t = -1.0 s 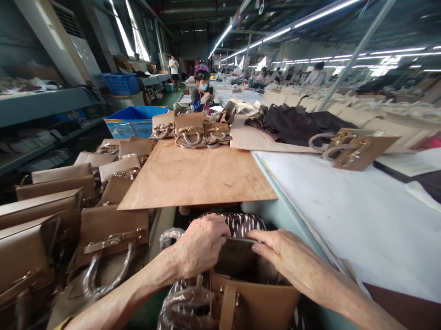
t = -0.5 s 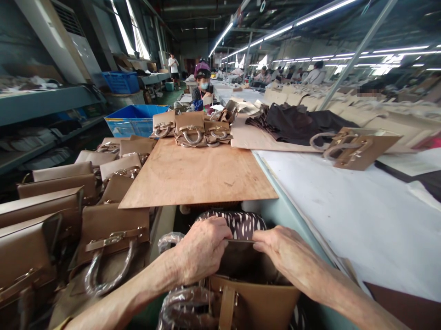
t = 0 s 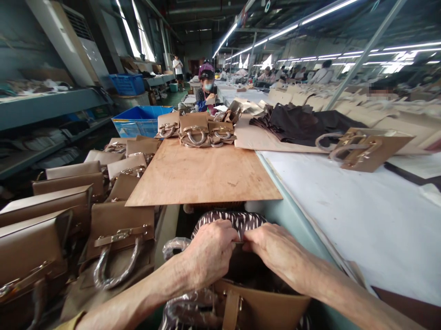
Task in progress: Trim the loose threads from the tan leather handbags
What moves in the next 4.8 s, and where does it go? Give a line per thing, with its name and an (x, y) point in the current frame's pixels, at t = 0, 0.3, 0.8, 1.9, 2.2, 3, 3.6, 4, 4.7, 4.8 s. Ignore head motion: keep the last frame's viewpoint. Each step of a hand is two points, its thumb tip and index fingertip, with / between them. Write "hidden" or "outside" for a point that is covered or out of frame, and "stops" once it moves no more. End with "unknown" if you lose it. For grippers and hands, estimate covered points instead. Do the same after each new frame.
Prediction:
tan leather handbag: (252, 293) (247, 295) (237, 292) (239, 298) (238, 298) (231, 299) (230, 303) (230, 303) (226, 304) (225, 305)
left hand: (227, 245)/(235, 252) (227, 245)/(236, 253) (205, 261)/(212, 250) (215, 255)/(218, 263) (216, 255)/(218, 268) (200, 256)/(210, 259) (206, 260)/(212, 266) (203, 259)/(208, 268) (203, 264)/(206, 278) (202, 267)/(206, 279)
right hand: (248, 243)/(245, 255) (243, 241)/(243, 261) (243, 247)/(253, 264) (243, 252)/(252, 271) (237, 259)/(239, 271) (224, 252)/(233, 271) (226, 255)/(236, 277) (224, 259)/(228, 275) (212, 259)/(220, 282) (210, 260)/(220, 282)

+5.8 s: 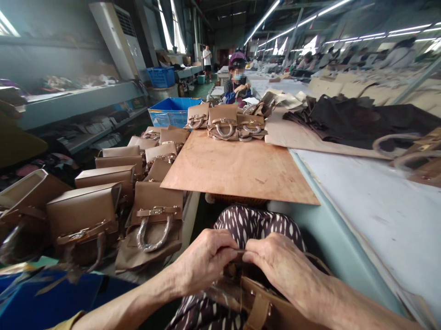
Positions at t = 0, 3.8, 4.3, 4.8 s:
tan leather handbag: (262, 300) (286, 282) (290, 285) (290, 284)
left hand: (234, 253)/(237, 268) (234, 245)/(250, 240) (254, 256)/(263, 241) (262, 238)/(259, 243)
right hand: (247, 250)/(254, 273) (334, 291)/(328, 263) (324, 274)/(322, 280) (319, 273)/(322, 281)

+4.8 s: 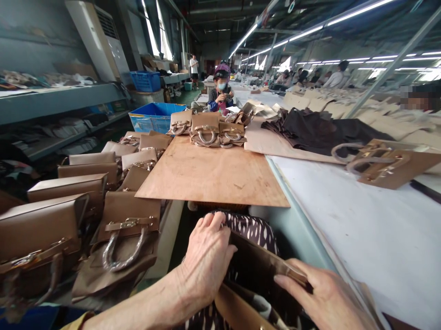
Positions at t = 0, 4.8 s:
tan leather handbag: (255, 289) (238, 287)
left hand: (232, 245)/(228, 249) (222, 255)/(225, 247)
right hand: (281, 274)/(284, 282) (261, 249)/(259, 252)

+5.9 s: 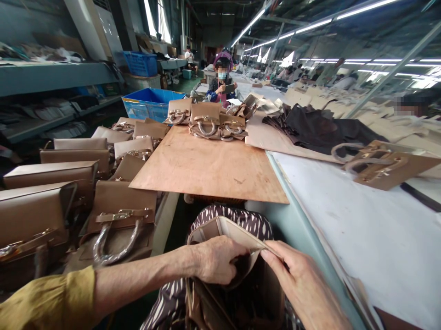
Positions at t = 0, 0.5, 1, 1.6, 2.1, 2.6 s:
tan leather handbag: (238, 289) (236, 295) (238, 282) (244, 273) (239, 277) (231, 282)
left hand: (233, 272)/(248, 272) (258, 299)/(248, 257) (236, 247)/(245, 251) (230, 229)/(230, 234) (226, 225)/(222, 228) (220, 241)/(224, 246)
right hand: (266, 249)/(262, 246) (261, 242)/(256, 242) (262, 243)/(259, 249) (269, 244)/(278, 264) (257, 244)/(277, 270) (275, 266)/(271, 275)

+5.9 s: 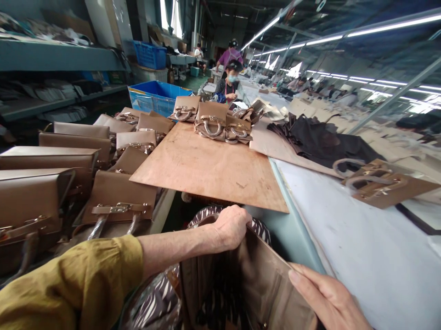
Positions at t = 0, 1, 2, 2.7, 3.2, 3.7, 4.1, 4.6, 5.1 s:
tan leather handbag: (238, 284) (268, 292) (270, 304) (274, 311) (273, 314) (283, 324) (275, 323) (270, 315) (278, 319)
left hand: (242, 228)/(246, 235) (261, 239)/(263, 244) (266, 248)/(269, 255) (267, 253)/(273, 264) (267, 259)/(273, 269) (273, 262)/(317, 296) (272, 260)/(303, 284) (272, 258)/(302, 280) (273, 259)/(306, 286)
right hand: (288, 278)/(274, 265) (337, 287)/(320, 296) (317, 276)/(324, 309) (312, 285)/(325, 317) (304, 275)/(320, 311) unknown

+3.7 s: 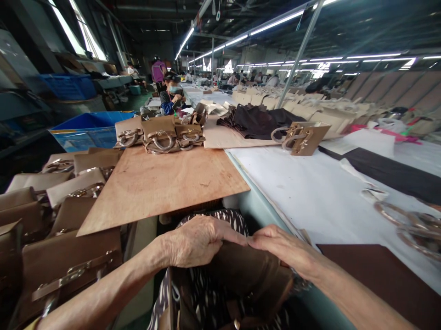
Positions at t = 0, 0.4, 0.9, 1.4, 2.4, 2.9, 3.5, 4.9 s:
tan leather handbag: (229, 287) (231, 290) (230, 285) (233, 285) (231, 291) (230, 286) (217, 270) (218, 267)
left hand: (217, 242)/(252, 249) (219, 240)/(248, 245) (220, 238)/(247, 243) (219, 239)/(249, 245) (217, 242)/(248, 250) (216, 242)/(247, 247) (188, 240)/(206, 226) (195, 228)/(195, 237)

